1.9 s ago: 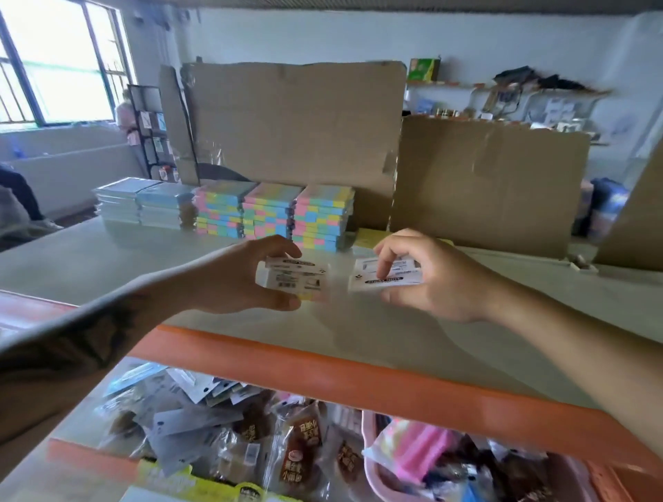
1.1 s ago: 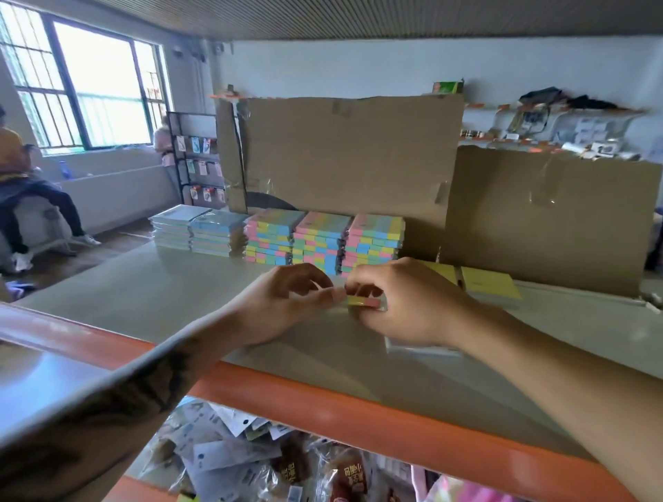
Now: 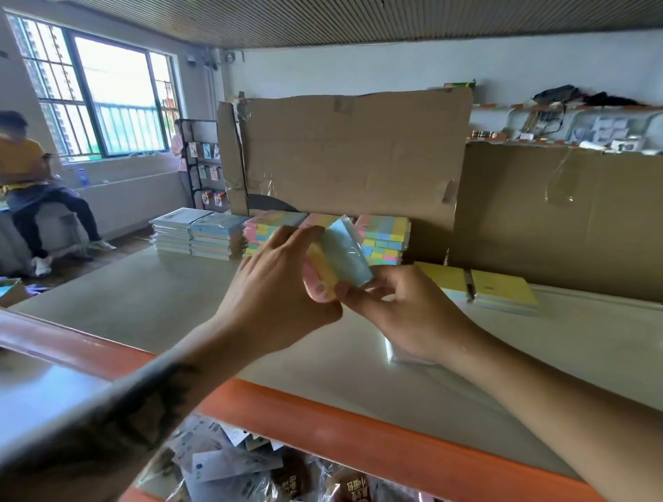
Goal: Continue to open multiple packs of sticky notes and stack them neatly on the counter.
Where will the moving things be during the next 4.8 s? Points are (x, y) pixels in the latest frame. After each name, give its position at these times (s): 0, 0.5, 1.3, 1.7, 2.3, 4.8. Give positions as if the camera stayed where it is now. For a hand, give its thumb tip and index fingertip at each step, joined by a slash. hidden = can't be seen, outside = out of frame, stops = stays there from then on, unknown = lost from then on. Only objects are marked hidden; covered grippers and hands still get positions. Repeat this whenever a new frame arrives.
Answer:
pastel striped sticky note pack: (338, 261) (333, 242) (328, 219) stops
blue sticky note pack: (406, 352) (406, 352) (406, 352) (406, 352) (396, 326) (171, 211)
right hand: (329, 285)/(339, 296) (338, 355)/(352, 309) (340, 354)/(351, 308) (403, 388)/(381, 303) (389, 289)/(398, 310) (160, 226)/(181, 205)

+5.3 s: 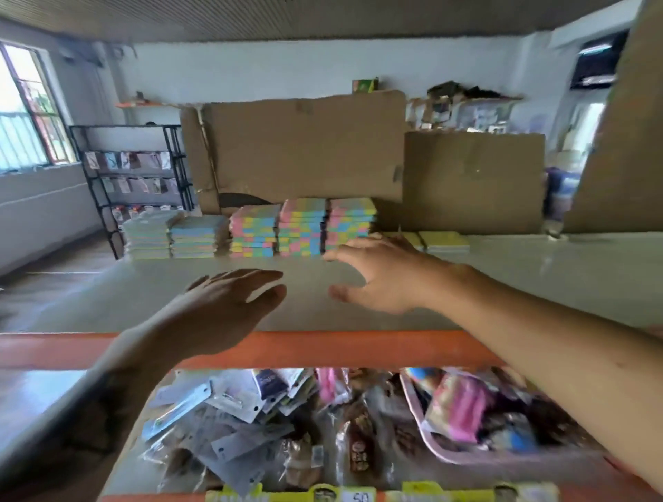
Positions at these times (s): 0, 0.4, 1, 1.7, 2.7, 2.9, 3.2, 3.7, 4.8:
multicolor striped sticky note pack: hidden hidden hidden outside (617, 262) (538, 281) (454, 282) (384, 290) (388, 242)
multicolor striped sticky note pack: hidden hidden outside outside outside (631, 286) (533, 273) (451, 280) (439, 289)
left hand: (285, 293)/(284, 270) (591, 323)/(531, 297) outside outside (650, 284)/(621, 246) (565, 299)/(544, 261) (480, 301)/(457, 268) (385, 308)/(379, 271) (372, 244)/(373, 257)
right hand: (324, 288)/(324, 252) (608, 322)/(584, 283) outside outside outside (650, 312)/(640, 280) (563, 297)/(536, 271) (460, 301)/(448, 276) (405, 252)/(423, 225)

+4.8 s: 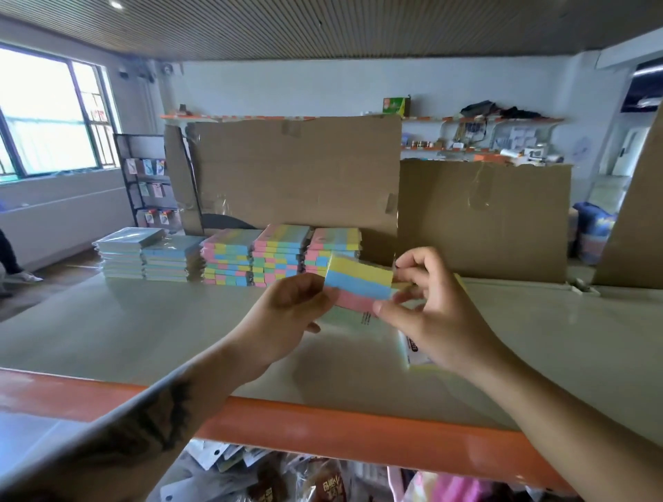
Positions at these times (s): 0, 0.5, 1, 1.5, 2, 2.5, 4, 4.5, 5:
multicolor striped sticky note pack: (356, 289) (333, 326) (227, 229) (226, 235) (232, 232) (232, 232) (232, 232) hidden hidden
multicolor striped sticky note pack: (418, 352) (418, 352) (418, 352) (418, 352) (418, 352) (431, 344) (284, 276) (256, 250) (234, 229)
left hand: (336, 290)/(337, 304) (326, 294)/(320, 318) (193, 333)/(200, 300) (205, 342)/(203, 304) (215, 339)/(213, 304) (390, 363)/(385, 328) (287, 325)/(286, 253) unknown
right hand: (369, 306)/(394, 274) (332, 364)/(332, 307) (209, 246)/(231, 227) (209, 242)/(230, 230) (254, 274)/(262, 256) (417, 386)/(411, 340) (322, 266)/(321, 294) (298, 349)/(297, 328) (284, 340)/(290, 317)

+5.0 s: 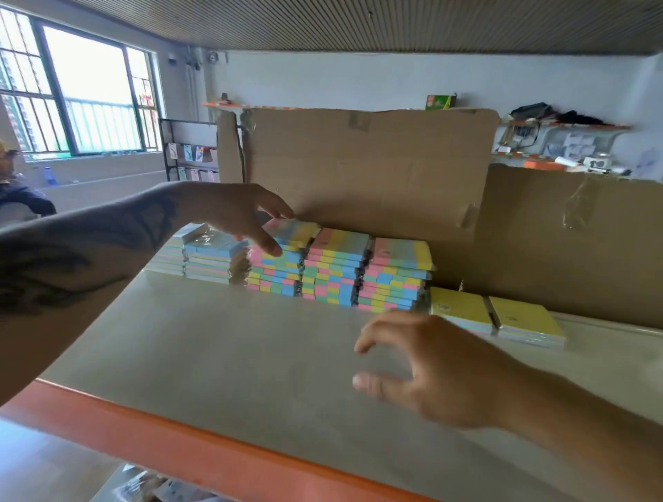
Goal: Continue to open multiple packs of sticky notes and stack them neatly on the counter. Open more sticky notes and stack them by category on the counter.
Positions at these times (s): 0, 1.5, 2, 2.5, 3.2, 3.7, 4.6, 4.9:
multicolor striped sticky note pack: (286, 232) (288, 232) (290, 233) (300, 238) stops
left hand: (285, 261)/(292, 226) (305, 258)/(302, 214) (303, 258)/(300, 220) (328, 266)/(337, 227) (346, 261)/(354, 238) (366, 252)/(371, 229) outside outside
right hand: (351, 383)/(352, 349) (329, 254)/(336, 235) (338, 269)/(338, 237) (351, 253)/(356, 229) (377, 272)/(382, 246) (391, 257)/(400, 237) outside outside

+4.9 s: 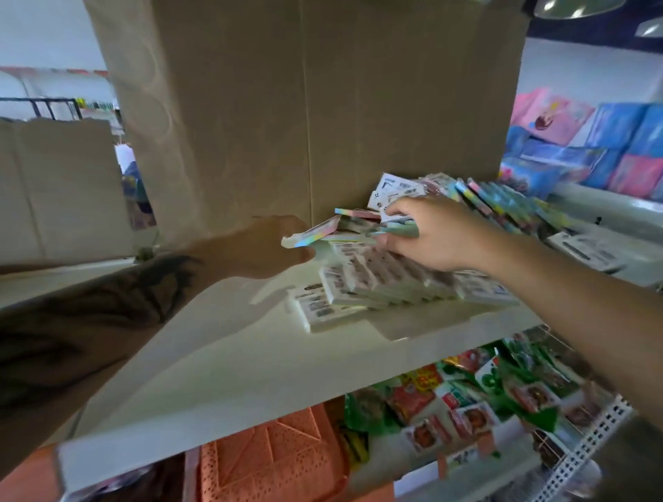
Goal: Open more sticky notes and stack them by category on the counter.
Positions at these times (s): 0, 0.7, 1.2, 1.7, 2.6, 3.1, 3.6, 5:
pastel striped sticky note pack: (311, 233) (329, 226) (250, 253) outside outside outside outside outside
pink sticky note pack: (394, 231) (392, 238) (337, 227) outside outside stops
left hand: (312, 249)/(304, 239) (311, 228)/(322, 229) (224, 254)/(245, 247) outside outside outside outside outside
right hand: (374, 237)/(384, 215) (385, 247)/(398, 246) (367, 228)/(376, 234) outside outside outside outside outside

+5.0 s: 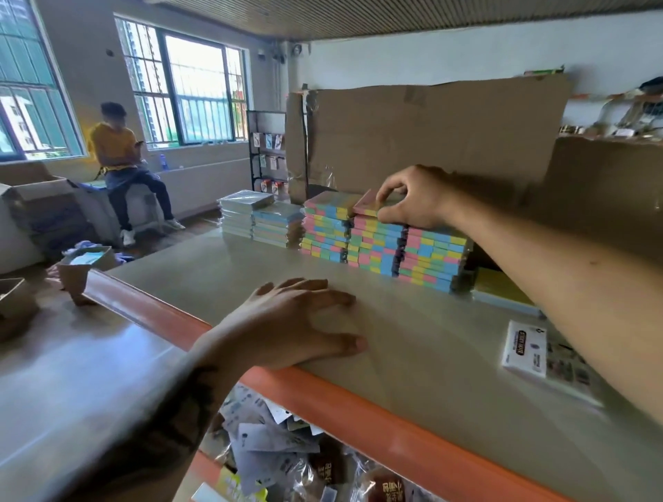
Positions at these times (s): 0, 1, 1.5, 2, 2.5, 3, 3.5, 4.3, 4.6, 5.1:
pink sticky note pack: (547, 358) (547, 358) (587, 400) (595, 403) (633, 358) outside outside outside stops
left hand: (367, 341)/(358, 290) (421, 346)/(405, 303) (525, 394)/(541, 352) (530, 377)/(527, 362) (574, 347)/(556, 348) outside/(642, 415) (653, 476)/(598, 373) (651, 467)/(595, 371) outside/(655, 390) unknown
right hand: (371, 218)/(377, 206) (465, 306)/(456, 277) (587, 425)/(562, 382) (625, 379)/(610, 397) (650, 380)/(652, 347) outside outside outside outside unknown

